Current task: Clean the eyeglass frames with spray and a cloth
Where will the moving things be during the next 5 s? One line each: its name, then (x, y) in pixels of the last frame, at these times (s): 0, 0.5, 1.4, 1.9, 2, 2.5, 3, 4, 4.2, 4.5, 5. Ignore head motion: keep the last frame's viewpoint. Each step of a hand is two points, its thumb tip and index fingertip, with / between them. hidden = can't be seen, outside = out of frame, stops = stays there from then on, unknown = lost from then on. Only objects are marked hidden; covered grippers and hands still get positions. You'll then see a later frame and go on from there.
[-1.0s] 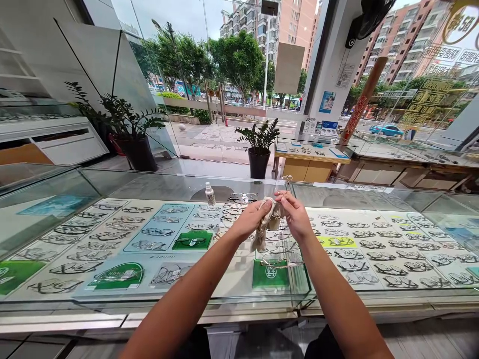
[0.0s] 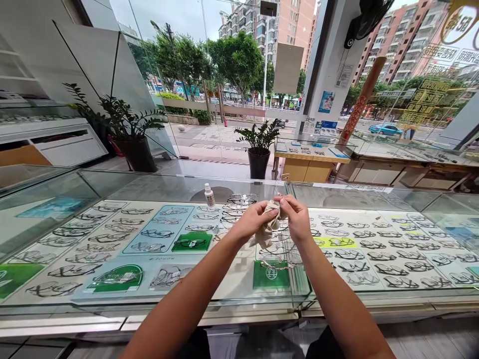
beige cleaning cloth: (266, 225) (268, 225) (268, 224) (267, 217) (257, 209) (168, 195) (182, 217) stops
thin-rimmed eyeglasses: (276, 199) (275, 200) (274, 201) (281, 197) (288, 190) (284, 192) (284, 195) (269, 200) (270, 198) stops
left hand: (280, 211)/(281, 209) (277, 205)/(281, 205) (275, 203)/(281, 204) (267, 196)/(268, 208) (252, 188)/(255, 199) (171, 194)/(171, 193) (179, 190)/(154, 189) (274, 207)/(267, 190) (273, 207)/(266, 191) (267, 199)/(256, 187) (265, 197)/(251, 186)
right hand: (281, 200)/(275, 199) (277, 203)/(272, 199) (278, 202)/(274, 201) (283, 199)/(278, 198) (288, 196)/(283, 195) (288, 197)/(284, 199) (289, 197)/(283, 199) (281, 204)/(278, 211) (286, 200)/(278, 209) (290, 198)/(290, 195) (277, 201)/(290, 194)

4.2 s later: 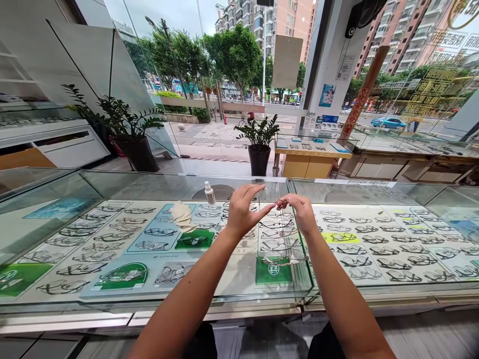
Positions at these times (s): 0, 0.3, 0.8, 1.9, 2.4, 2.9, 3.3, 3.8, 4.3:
left hand: (273, 204)/(265, 188) (267, 195)/(255, 184) (265, 193)/(250, 183) (268, 195)/(252, 184) (267, 195)/(253, 184) (268, 195)/(255, 183) (269, 199)/(262, 182) (270, 202)/(266, 183) (266, 195)/(261, 190)
right hand: (286, 197)/(278, 205) (290, 194)/(290, 192) (277, 198)/(290, 190) (277, 197)/(290, 190) (296, 189)/(293, 190) (293, 190)/(293, 189) (282, 197)/(278, 196) (276, 201)/(275, 204) (278, 197)/(277, 200)

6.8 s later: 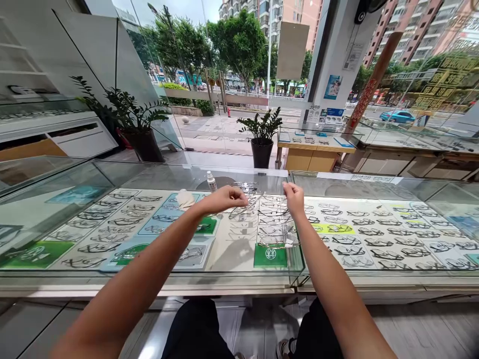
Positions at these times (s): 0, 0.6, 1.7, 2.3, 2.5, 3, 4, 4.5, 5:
dark red-rimmed eyeglasses: (244, 203) (265, 186) (266, 189) (255, 184) (248, 181) (249, 180) (258, 182) (264, 183) (264, 188)
left hand: (249, 205)/(245, 208) (265, 188)/(263, 191) (265, 190)/(265, 192) (253, 181)/(253, 184) (246, 179)/(246, 182) (249, 179)/(247, 182) (255, 185)/(256, 186) (260, 190)/(262, 193) (263, 191)/(263, 193)
right hand: (283, 182)/(288, 195) (266, 191)/(268, 194) (266, 190)/(270, 194) (273, 187)/(277, 194) (272, 187)/(275, 192) (269, 189)/(272, 194) (263, 196)/(265, 178) (279, 186)/(286, 168) (264, 196)/(261, 186)

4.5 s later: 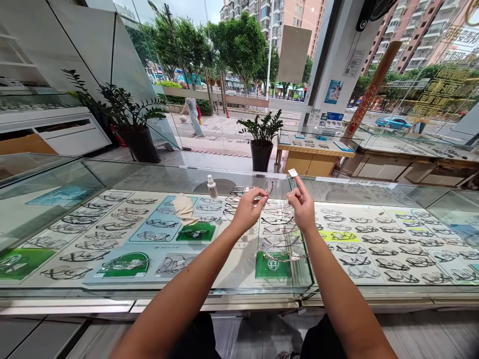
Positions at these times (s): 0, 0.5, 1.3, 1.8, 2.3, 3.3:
small spray bottle: (212, 186) (212, 186) (212, 186) (211, 183) (211, 184) (250, 198)
dark red-rimmed eyeglasses: (270, 189) (270, 194) (274, 195) (282, 196) (282, 196) (266, 199)
left hand: (267, 197)/(268, 200) (270, 199)/(269, 200) (275, 205)/(267, 200) (214, 177)/(213, 178) (221, 181)/(217, 183) (259, 188)/(250, 203)
right hand: (288, 194)/(295, 174) (271, 203)/(268, 193) (271, 202)/(269, 206) (281, 195)/(277, 197) (283, 194)/(279, 195) (267, 206)/(262, 211)

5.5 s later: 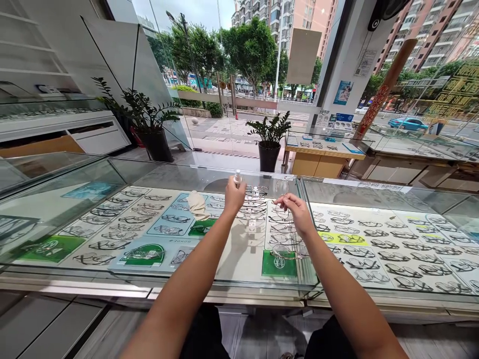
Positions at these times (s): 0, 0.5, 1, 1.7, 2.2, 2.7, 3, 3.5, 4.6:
beige cleaning cloth: (197, 204) (197, 204) (197, 204) (181, 196) (234, 173) (264, 200) (266, 204) stops
small spray bottle: (237, 182) (221, 184) stops
left hand: (243, 182)/(241, 184) (227, 189)/(222, 184) (217, 181)/(196, 178) (191, 174)/(186, 176) (230, 169)/(234, 172) (267, 182)/(264, 191) (273, 186)/(269, 190) (274, 189)/(272, 191) (277, 195)/(278, 195)

